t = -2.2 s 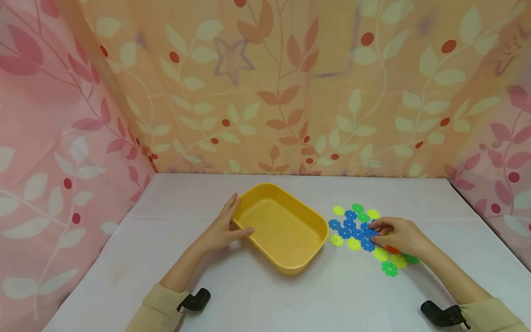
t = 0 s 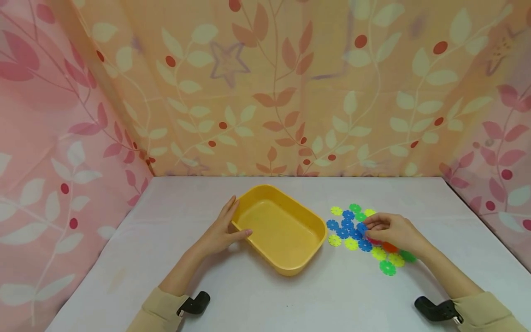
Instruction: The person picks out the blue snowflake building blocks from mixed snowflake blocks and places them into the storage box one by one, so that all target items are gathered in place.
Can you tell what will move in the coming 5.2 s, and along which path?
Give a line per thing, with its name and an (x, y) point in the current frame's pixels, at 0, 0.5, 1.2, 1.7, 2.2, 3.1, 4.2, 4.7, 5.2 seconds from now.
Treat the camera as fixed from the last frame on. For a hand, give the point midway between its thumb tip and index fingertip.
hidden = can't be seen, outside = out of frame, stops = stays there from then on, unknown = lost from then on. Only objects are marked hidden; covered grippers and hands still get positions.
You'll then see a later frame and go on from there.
blue snowflake block: (362, 228) (322, 204) (248, 205) (249, 219) (242, 222) stops
right hand: (364, 230) (323, 205) (250, 204) (250, 219) (242, 222) (285, 195) (364, 240) (364, 246) (364, 247)

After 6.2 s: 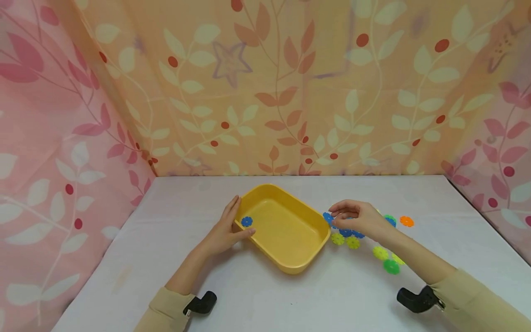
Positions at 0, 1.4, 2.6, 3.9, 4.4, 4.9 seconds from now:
blue snowflake block: (329, 217) (253, 208) (256, 215) stops
right hand: (331, 218) (256, 209) (255, 204) (364, 218) (366, 229) (366, 227)

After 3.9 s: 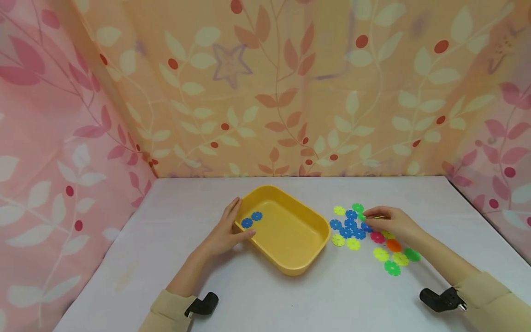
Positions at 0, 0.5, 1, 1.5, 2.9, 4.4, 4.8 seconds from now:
blue snowflake block: (367, 227) (367, 227) (366, 227) (365, 227) (289, 193) (262, 212) (264, 211)
right hand: (364, 220) (367, 230) (367, 228) (367, 228) (291, 193) (263, 212) (265, 210)

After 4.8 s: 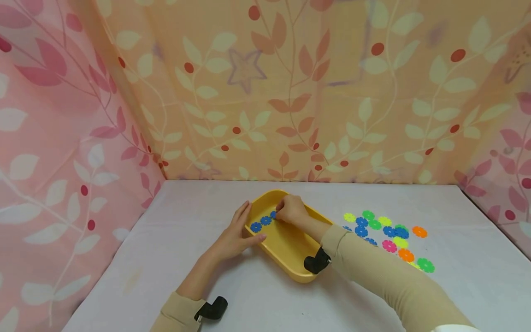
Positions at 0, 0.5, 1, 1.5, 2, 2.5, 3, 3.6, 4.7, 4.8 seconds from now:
blue snowflake block: (371, 243) (371, 243) (371, 243) (371, 243) (371, 243) (371, 243) (371, 243) (369, 242) (364, 235) (362, 231)
right hand: (274, 214) (272, 215) (272, 215) (271, 205) (319, 193) (368, 231) (373, 245) (372, 244) (370, 237) (368, 235)

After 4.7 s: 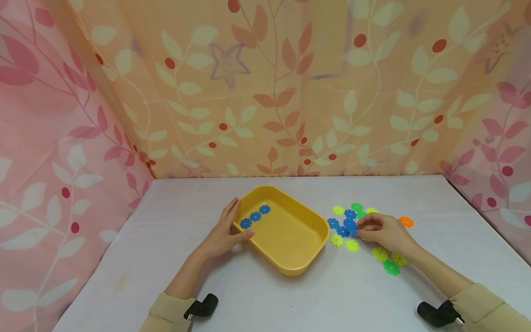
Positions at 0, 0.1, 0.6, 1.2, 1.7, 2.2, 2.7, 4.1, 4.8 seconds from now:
blue snowflake block: (352, 228) (349, 224) (298, 196) (255, 220) (259, 234) stops
right hand: (358, 230) (355, 227) (304, 198) (257, 217) (260, 231) (256, 235) (254, 224) (352, 218) (351, 225)

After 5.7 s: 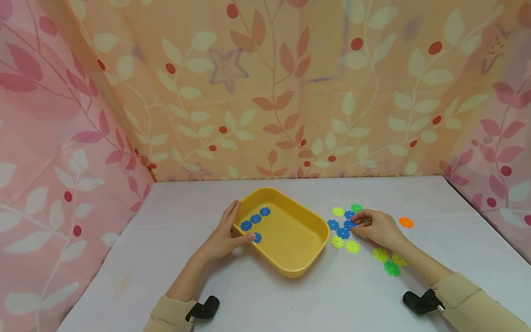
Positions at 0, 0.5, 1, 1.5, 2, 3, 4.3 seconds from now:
blue snowflake block: (349, 225) (344, 220) (313, 205) (269, 217) (266, 228) stops
right hand: (351, 226) (347, 222) (315, 208) (272, 217) (266, 227) (264, 224) (349, 219)

